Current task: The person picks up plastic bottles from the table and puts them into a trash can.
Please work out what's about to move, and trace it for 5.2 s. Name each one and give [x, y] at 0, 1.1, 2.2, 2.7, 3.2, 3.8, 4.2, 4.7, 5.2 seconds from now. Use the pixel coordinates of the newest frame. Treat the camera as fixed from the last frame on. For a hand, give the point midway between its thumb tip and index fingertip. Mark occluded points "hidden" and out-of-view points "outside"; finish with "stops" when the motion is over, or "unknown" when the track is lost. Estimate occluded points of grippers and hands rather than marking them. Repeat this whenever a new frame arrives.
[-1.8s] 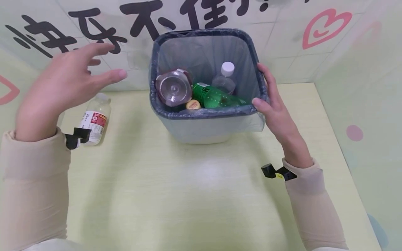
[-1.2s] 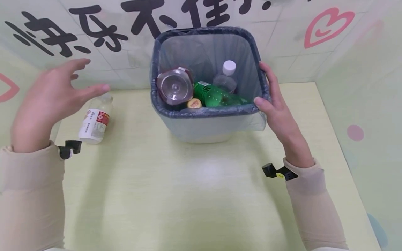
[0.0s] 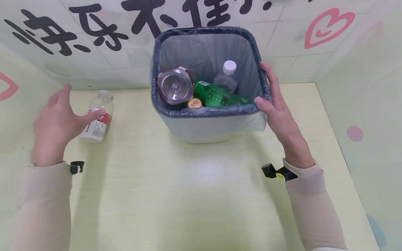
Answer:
clear bottle with white and red label: [98, 117] [98, 117] [98, 115] [99, 115] [93, 101] [92, 91] [89, 76] [98, 52] [115, 43]
left hand: [79, 97] [85, 108] [91, 113] [91, 111] [89, 97] [87, 85] [86, 71] [93, 51] [110, 44]

